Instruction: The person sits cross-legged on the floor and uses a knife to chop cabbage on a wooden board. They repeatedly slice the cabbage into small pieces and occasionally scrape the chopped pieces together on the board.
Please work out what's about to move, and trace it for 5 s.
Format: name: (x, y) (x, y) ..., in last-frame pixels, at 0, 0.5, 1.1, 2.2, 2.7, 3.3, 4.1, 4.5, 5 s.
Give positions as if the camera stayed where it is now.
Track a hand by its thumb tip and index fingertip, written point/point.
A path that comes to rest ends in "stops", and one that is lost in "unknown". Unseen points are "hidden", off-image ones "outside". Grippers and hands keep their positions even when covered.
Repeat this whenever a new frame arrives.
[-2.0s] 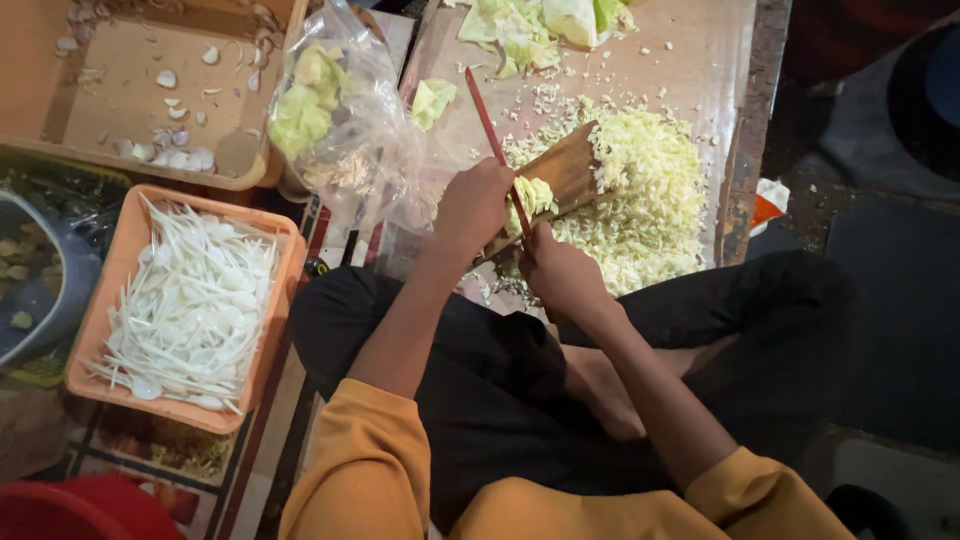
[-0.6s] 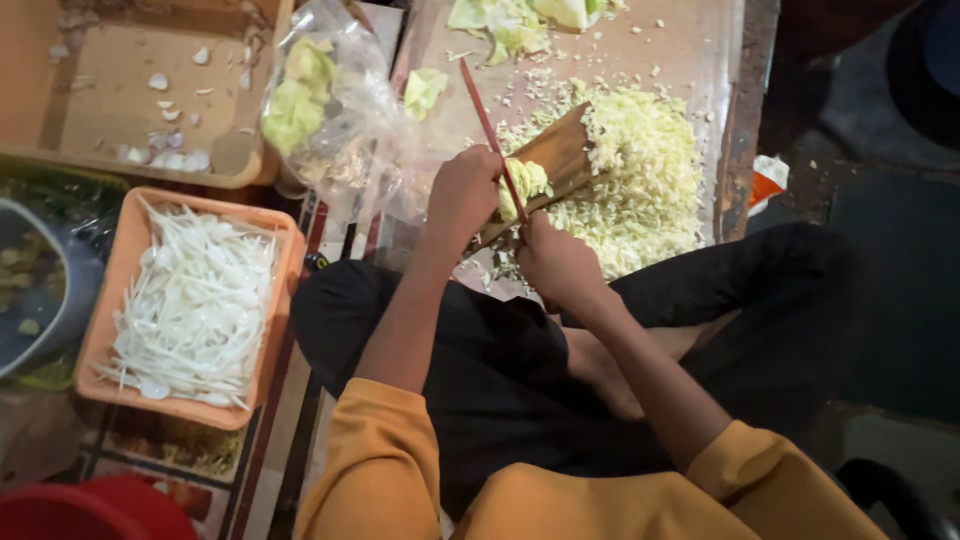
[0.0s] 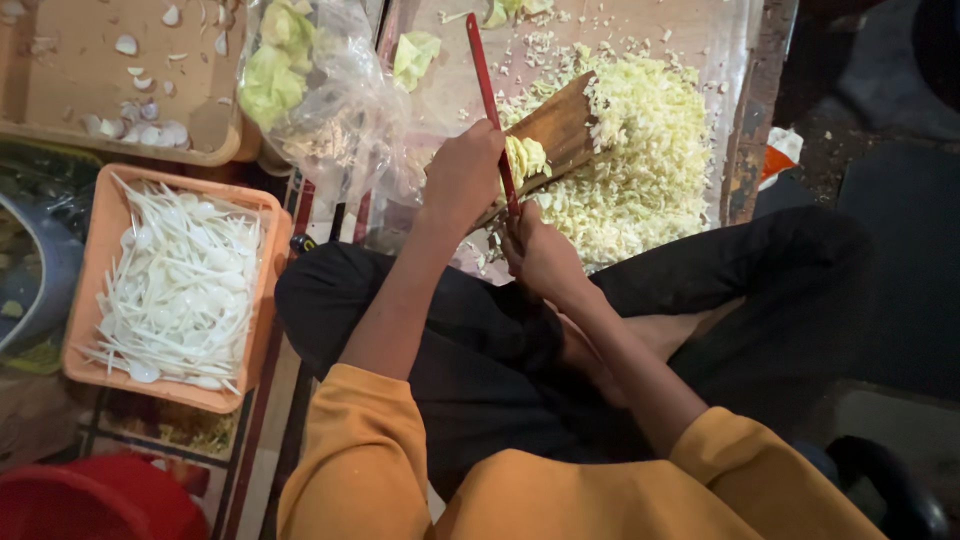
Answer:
long red-bladed knife: (497, 127) (497, 127) (495, 136) (488, 147) (485, 148) (497, 148) (594, 128) (587, 130) (582, 132)
bunch of cabbage leaves: (519, 159) (519, 161) (519, 163) (519, 168) (518, 161) (518, 160) (532, 153) (534, 150) (544, 142)
left hand: (487, 158)/(494, 157) (495, 161)/(499, 155) (493, 164)/(499, 157) (488, 162)/(488, 162) (486, 165)/(478, 162) (483, 159)/(475, 149) (562, 166)/(495, 136) (555, 168)/(512, 131) (543, 180)/(534, 100)
right hand: (505, 235)/(525, 225) (504, 238)/(526, 227) (507, 244)/(527, 231) (506, 242)/(526, 228) (511, 230)/(524, 214) (533, 222)/(551, 209) (615, 231)/(628, 218) (616, 223)/(634, 200) (592, 224)/(613, 212)

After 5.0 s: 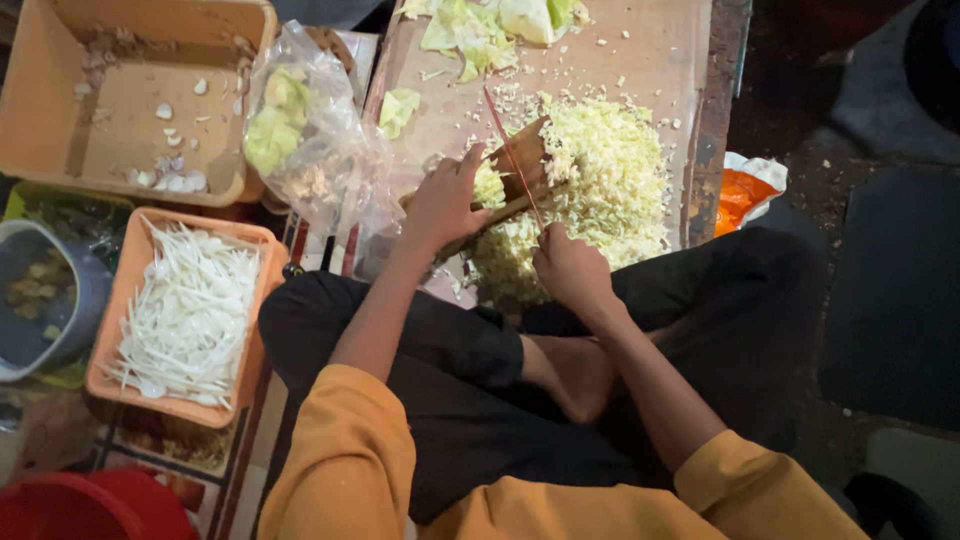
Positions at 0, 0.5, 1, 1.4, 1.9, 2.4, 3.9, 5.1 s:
long red-bladed knife: (519, 174) (504, 196) (490, 192) (490, 178) (480, 173) (480, 178) (472, 171) (464, 166)
left hand: (488, 215)/(475, 149) (487, 202)/(474, 183) (471, 196)/(474, 189) (474, 200)/(476, 192) (467, 197)/(468, 193) (465, 199)/(469, 190) (469, 205)/(467, 189) (458, 203)/(463, 204)
right hand: (534, 252)/(553, 241) (515, 246)/(530, 236) (513, 266)/(526, 256) (509, 252)/(521, 249) (508, 250)/(521, 245) (499, 261)/(512, 241) (491, 248)/(508, 235) (481, 250)/(497, 238)

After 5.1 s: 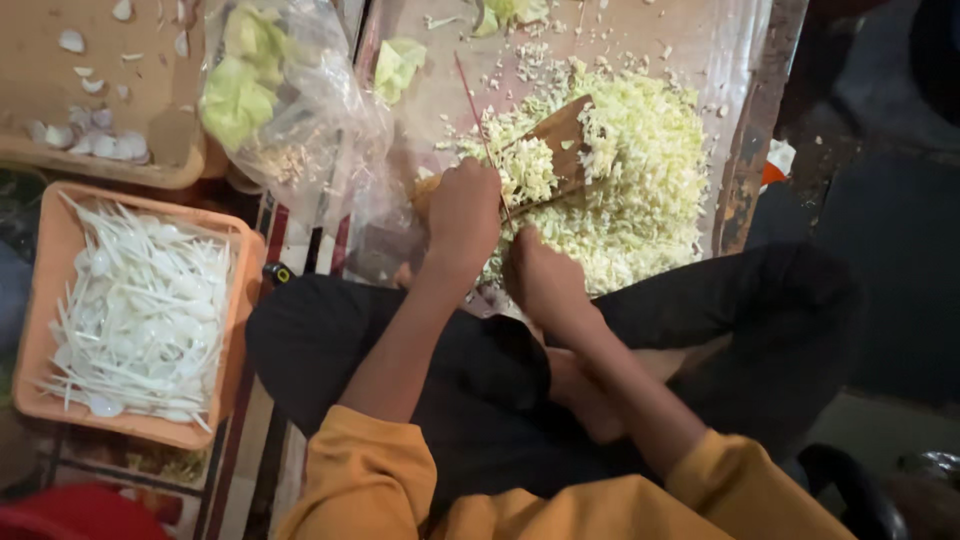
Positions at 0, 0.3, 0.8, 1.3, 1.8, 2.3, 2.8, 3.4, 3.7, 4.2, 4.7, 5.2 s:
long red-bladed knife: (492, 158) (496, 145) (504, 170) (491, 155) (483, 166) (488, 158) (480, 177) (482, 165) (492, 152) (477, 171) (471, 179) (466, 167)
left hand: (482, 202)/(487, 202) (481, 201)/(485, 199) (490, 214)/(486, 192) (474, 209)/(478, 204) (474, 206)/(479, 200) (472, 207)/(477, 200) (468, 212)/(465, 193) (462, 202)/(468, 198) (462, 201)/(466, 183) (462, 193)/(471, 187) (463, 201)/(468, 196) (468, 206)/(471, 196)
right hand: (507, 259)/(525, 245) (526, 262)/(546, 252) (526, 252)/(545, 246) (516, 249)/(534, 239) (501, 252)/(517, 239) (510, 248)/(527, 237) (507, 248)/(524, 244) (504, 247)/(522, 238) (509, 244)/(532, 238) (494, 253)/(514, 240) (497, 257)/(516, 252) (492, 251)/(510, 243)

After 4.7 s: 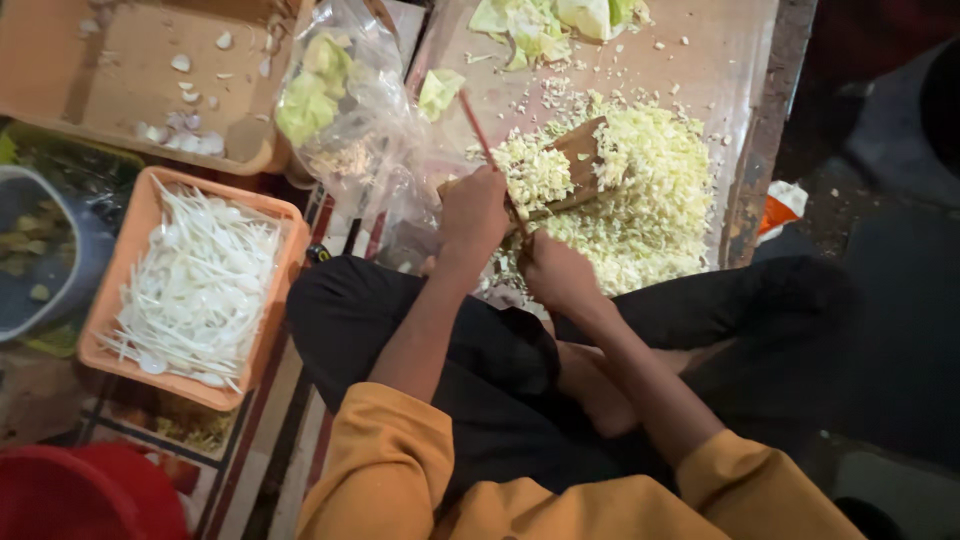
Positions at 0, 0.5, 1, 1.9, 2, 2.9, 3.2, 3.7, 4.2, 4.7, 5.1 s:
long red-bladed knife: (501, 183) (498, 171) (512, 155) (498, 180) (494, 177) (484, 193) (510, 186) (507, 176) (493, 192) (487, 200) (512, 167)
left hand: (493, 201)/(497, 197) (497, 206)/(500, 197) (486, 203)/(489, 184) (474, 205)/(474, 184) (468, 198)/(471, 190) (466, 193)/(469, 184) (471, 194)/(473, 179) (476, 194)/(478, 192) (482, 206)/(488, 205) (474, 202)/(480, 192) (479, 181)/(480, 178)
right hand: (522, 254)/(539, 252) (517, 247)/(534, 242) (526, 241)/(541, 226) (521, 248)/(539, 250) (519, 253)/(536, 250) (512, 263)/(531, 261) (528, 262)/(545, 268) (528, 258)/(543, 264) (524, 267)/(540, 260) (526, 268)/(542, 268) (538, 246)/(557, 247)

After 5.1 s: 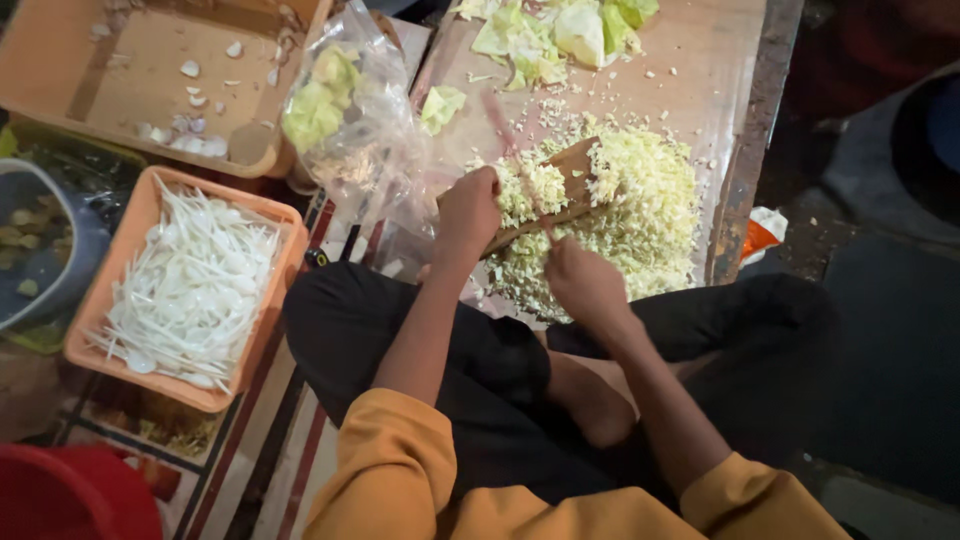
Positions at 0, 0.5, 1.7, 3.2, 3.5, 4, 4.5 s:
long red-bladed knife: (525, 180) (546, 172) (681, 158) (580, 173) (660, 157) (764, 147) (690, 145)
left hand: (492, 192)/(493, 189) (506, 146)/(508, 142) (650, 179)/(643, 166) (487, 158)/(493, 149) (540, 155)/(519, 161) (683, 134)/(648, 149) (650, 157)/(637, 160)
right hand: (547, 257)/(565, 259) (560, 249)/(580, 254) (653, 215)/(658, 228) (584, 238)/(595, 252) (641, 218)/(649, 232) (715, 207)/(716, 218) (656, 204)/(657, 212)

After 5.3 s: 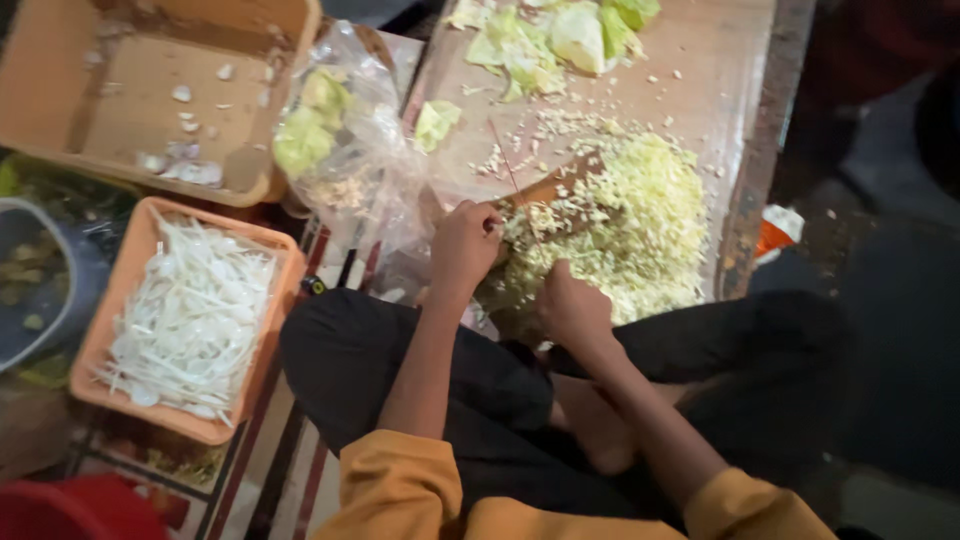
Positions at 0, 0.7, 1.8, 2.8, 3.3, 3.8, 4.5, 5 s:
long red-bladed knife: (521, 202) (512, 215) (529, 199) (649, 199) (635, 216) (592, 235) (571, 190) (552, 183)
handful of chopped cabbage: hidden hidden hidden (570, 266) (565, 277) (559, 211) (540, 209) (534, 209)
left hand: (498, 232)/(497, 221) (508, 226)/(502, 221) (489, 207)/(494, 194) (562, 305)/(580, 268) (565, 283)/(570, 274) (555, 239)/(551, 200) (523, 223)/(521, 193) (515, 217)/(518, 201)
right hand: (540, 285)/(561, 279) (535, 288)/(553, 284) (552, 283)/(570, 283) (627, 257)/(629, 265) (618, 269)/(621, 278) (590, 287)/(601, 295) (583, 275)/(601, 272) (570, 270)/(590, 269)

